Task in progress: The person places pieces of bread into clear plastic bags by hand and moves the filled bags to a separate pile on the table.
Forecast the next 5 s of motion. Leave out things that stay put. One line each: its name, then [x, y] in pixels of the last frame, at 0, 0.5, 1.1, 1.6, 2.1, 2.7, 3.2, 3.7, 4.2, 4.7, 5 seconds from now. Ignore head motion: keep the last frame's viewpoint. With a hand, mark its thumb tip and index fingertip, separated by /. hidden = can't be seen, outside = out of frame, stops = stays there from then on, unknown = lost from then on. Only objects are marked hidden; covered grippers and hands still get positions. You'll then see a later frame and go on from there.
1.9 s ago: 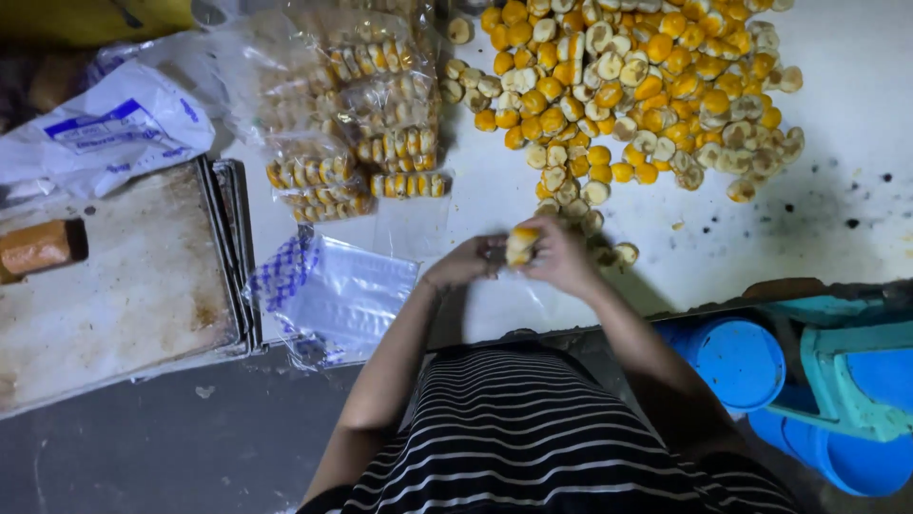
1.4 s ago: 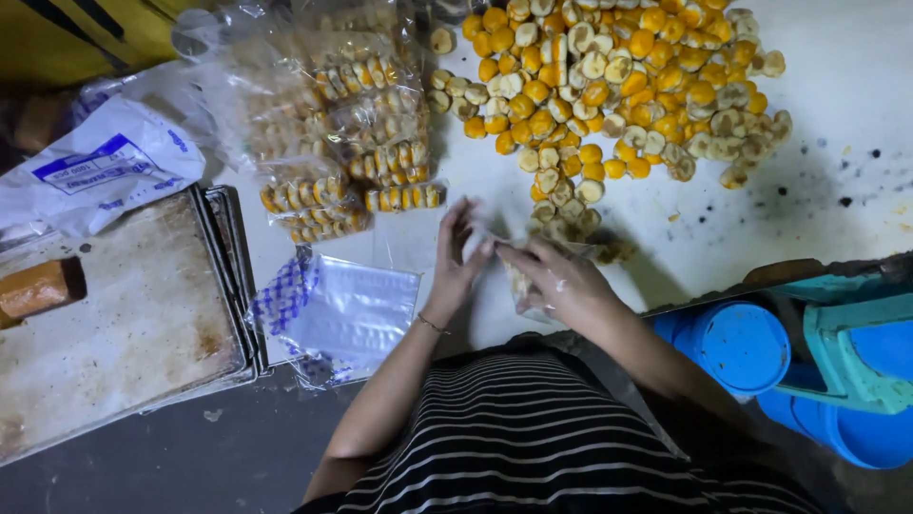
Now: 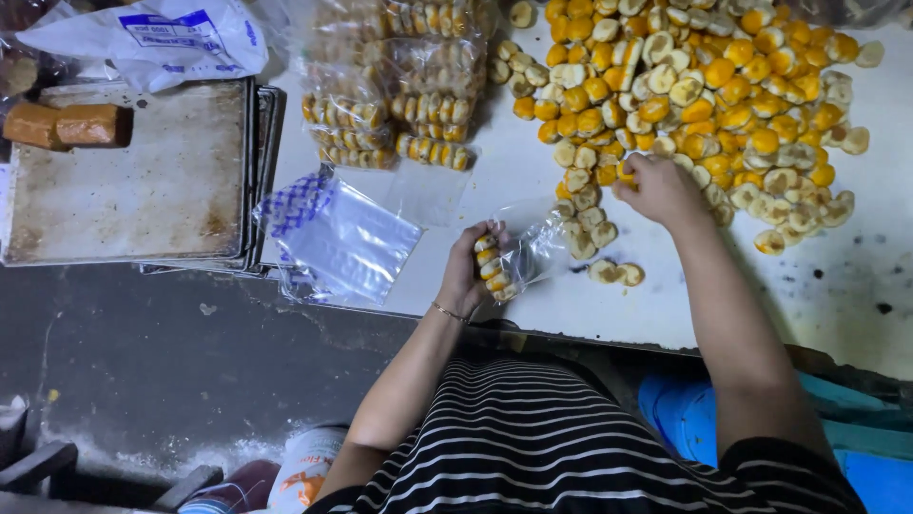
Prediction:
clear plastic bag: [516, 254] [497, 238] [452, 192] [443, 101] [433, 109] stops
clear plastic bag: hidden hidden hidden [348, 210] [408, 255] [602, 304] [507, 295] [475, 271] [472, 271] [503, 297] [525, 311]
bunch of small yellow bread pieces: [494, 268] [478, 242] [437, 195] [437, 102] [433, 111] stops
bunch of small yellow bread pieces: hidden hidden hidden hidden hidden hidden [678, 199] [666, 211] [662, 210] [667, 195] [681, 193]
small round bread piece: [625, 173] [517, 213] hidden hidden hidden hidden hidden hidden hidden hidden hidden
left hand: [487, 221]/[497, 227] [471, 193]/[483, 196] [418, 151]/[422, 151] [387, 233]/[374, 215] [423, 241]/[412, 253] [570, 286]/[579, 290] [480, 278]/[484, 273] [448, 258]/[459, 251] [445, 252]/[457, 248] [483, 292]/[493, 286] [486, 304]/[500, 299]
right hand: [617, 192]/[630, 176] [519, 232]/[535, 210] [447, 180]/[447, 180] [479, 87]/[467, 83] [423, 265]/[410, 222] [638, 251]/[635, 247] [668, 208]/[675, 206] [658, 218]/[675, 204] [640, 212]/[663, 201] [651, 209]/[668, 195] [660, 200]/[687, 187]

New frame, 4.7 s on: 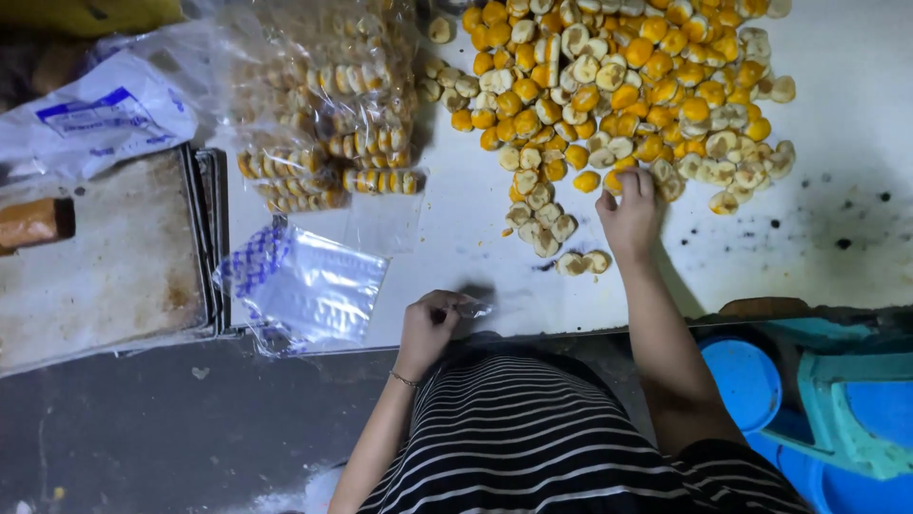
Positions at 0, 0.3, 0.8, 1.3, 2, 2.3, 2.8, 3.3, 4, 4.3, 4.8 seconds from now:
clear plastic bag: [478, 313] [502, 322] [475, 326] [458, 310] [458, 300] [495, 297] [506, 283] [449, 302] [407, 258] [391, 240] [374, 236]
bunch of small yellow bread pieces: [619, 178] [632, 175] [600, 195] [543, 244] [537, 166] [540, 168] [490, 239] [439, 312] [404, 273] [371, 261] [354, 254]
small round bread piece: hidden hidden hidden hidden hidden hidden [473, 181] [473, 181] [473, 181] [473, 181] [455, 193]
left hand: [458, 311]/[466, 303] [462, 323]/[475, 315] [431, 325]/[455, 314] [416, 293]/[446, 284] [423, 292]/[445, 277] [468, 283]/[477, 264] [501, 281]/[503, 257] [414, 274]/[427, 286] [402, 217]/[415, 229] [362, 197]/[365, 230] [346, 210]/[356, 219]
right hand: [607, 194]/[620, 179] [613, 185]/[635, 168] [581, 205]/[620, 175] [533, 251]/[550, 239] [521, 184]/[564, 147] [528, 191]/[561, 152] [509, 277]/[506, 273] [451, 323]/[435, 293] [414, 240]/[399, 231] [455, 234]/[438, 197] [466, 205]/[489, 187]

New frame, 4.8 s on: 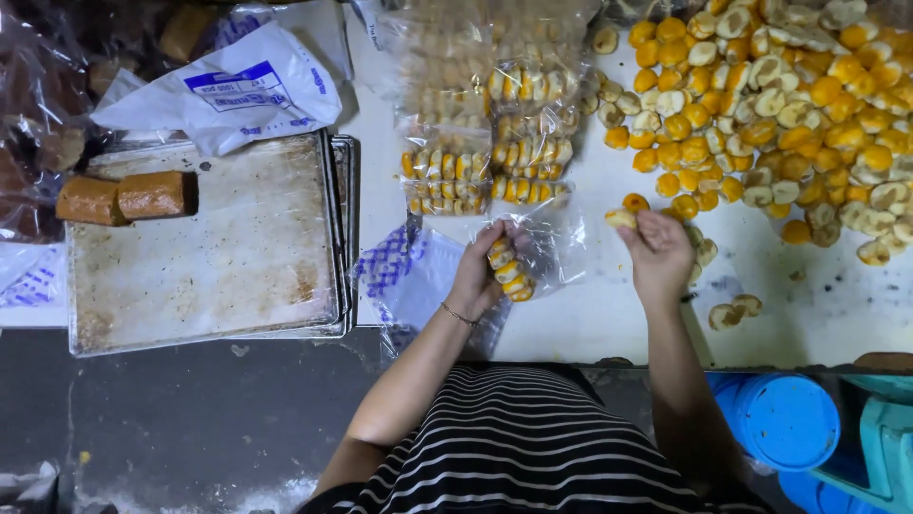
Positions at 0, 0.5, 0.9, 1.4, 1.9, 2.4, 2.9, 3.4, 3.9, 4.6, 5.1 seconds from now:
clear plastic bag: [534, 254] [502, 251] [531, 167] stops
clear plastic bag: hidden hidden [469, 293] [506, 300] [669, 342] [635, 332] [609, 331] [604, 315] [598, 312] [667, 310] [645, 294]
bunch of small yellow bread pieces: [509, 270] [494, 264] [529, 176] stops
bunch of small yellow bread pieces: hidden hidden hidden hidden [830, 235] [782, 246] [765, 238] [771, 200] [777, 212] [769, 189] [644, 304]
small round bread piece: [621, 218] [459, 238] hidden hidden hidden hidden hidden hidden hidden hidden hidden
left hand: [503, 223]/[510, 233] [479, 222]/[481, 229] [477, 283]/[468, 283] [522, 314]/[506, 301] [703, 330]/[681, 329] [606, 331]/[611, 317] [579, 332]/[580, 318] [571, 308]/[579, 308] [565, 307]/[584, 308] [638, 299]/[645, 290] [654, 283]/[658, 256]
right hand: [617, 229]/[645, 214] [560, 281]/[614, 213] [569, 168]/[566, 156] [519, 295]/[522, 283] [683, 294]/[678, 290] [749, 246]/[762, 233] [750, 244]/[747, 227] [735, 201]/[777, 185] [739, 224]/[786, 203] [734, 208]/[774, 170] [642, 289]/[630, 286]

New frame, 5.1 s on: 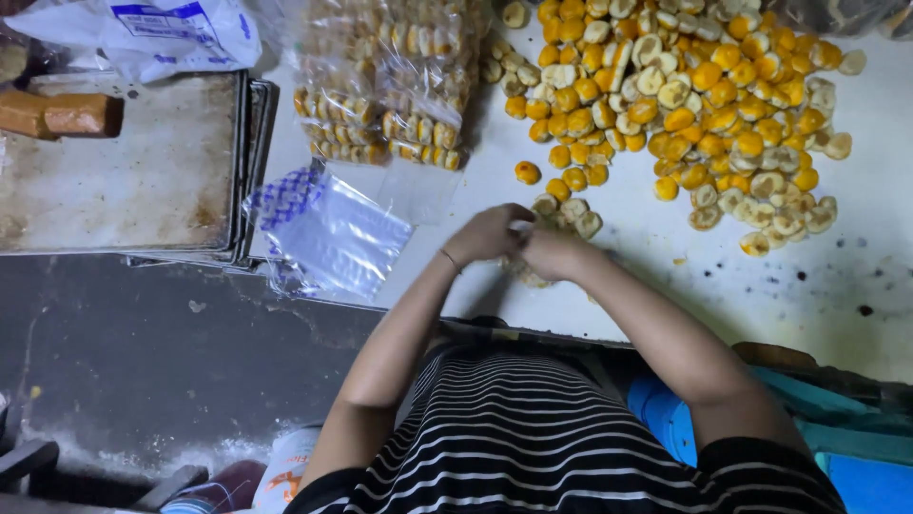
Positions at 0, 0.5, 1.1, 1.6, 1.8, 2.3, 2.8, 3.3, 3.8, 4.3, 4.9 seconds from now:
clear plastic bag: [525, 257] [468, 242] [421, 215] [404, 148] [412, 51] [425, 60] stops
clear plastic bag: hidden hidden hidden hidden [351, 232] [407, 240] [488, 222] [391, 272] [416, 265] [444, 256] [481, 302]
bunch of small yellow bread pieces: [525, 268] [446, 249] [408, 227] [387, 145] [406, 51] [421, 63] stops
bunch of small yellow bread pieces: hidden hidden hidden hidden hidden hidden hidden hidden [544, 176] [562, 167] [657, 178]
left hand: [522, 240]/[535, 218] [448, 219]/[459, 225] [420, 185]/[423, 197] [312, 137]/[310, 137] [369, 265]/[359, 251] [426, 240]/[414, 219] [477, 233]/[465, 231] [361, 278]/[372, 272] [384, 217]/[381, 220] [412, 239]/[422, 234] [450, 291]/[456, 283]
right hand: [531, 257]/[522, 253] [450, 278]/[453, 234] [417, 197]/[410, 184] [445, 143]/[443, 135] [459, 45]/[455, 45] [435, 230]/[433, 218] [470, 279]/[479, 254] [397, 304]/[395, 224] [454, 239]/[445, 242] [557, 188]/[564, 176] [644, 188]/[667, 178]

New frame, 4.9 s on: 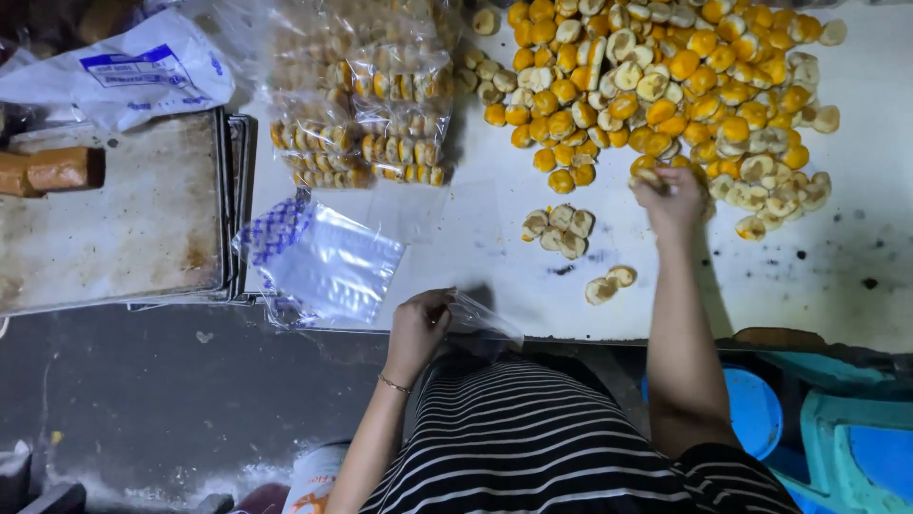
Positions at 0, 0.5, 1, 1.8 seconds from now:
clear plastic bag: [482, 320] [502, 327] [471, 302] [492, 298]
bunch of small yellow bread pieces: [646, 176] [584, 171] [557, 177] [530, 217]
left hand: [450, 312]/[455, 303] [469, 321]/[472, 311] [444, 295]/[458, 294] [479, 270]/[497, 262]
right hand: [635, 185]/[657, 172] [588, 179]/[583, 160] [553, 193]/[572, 160] [520, 240]/[547, 208]

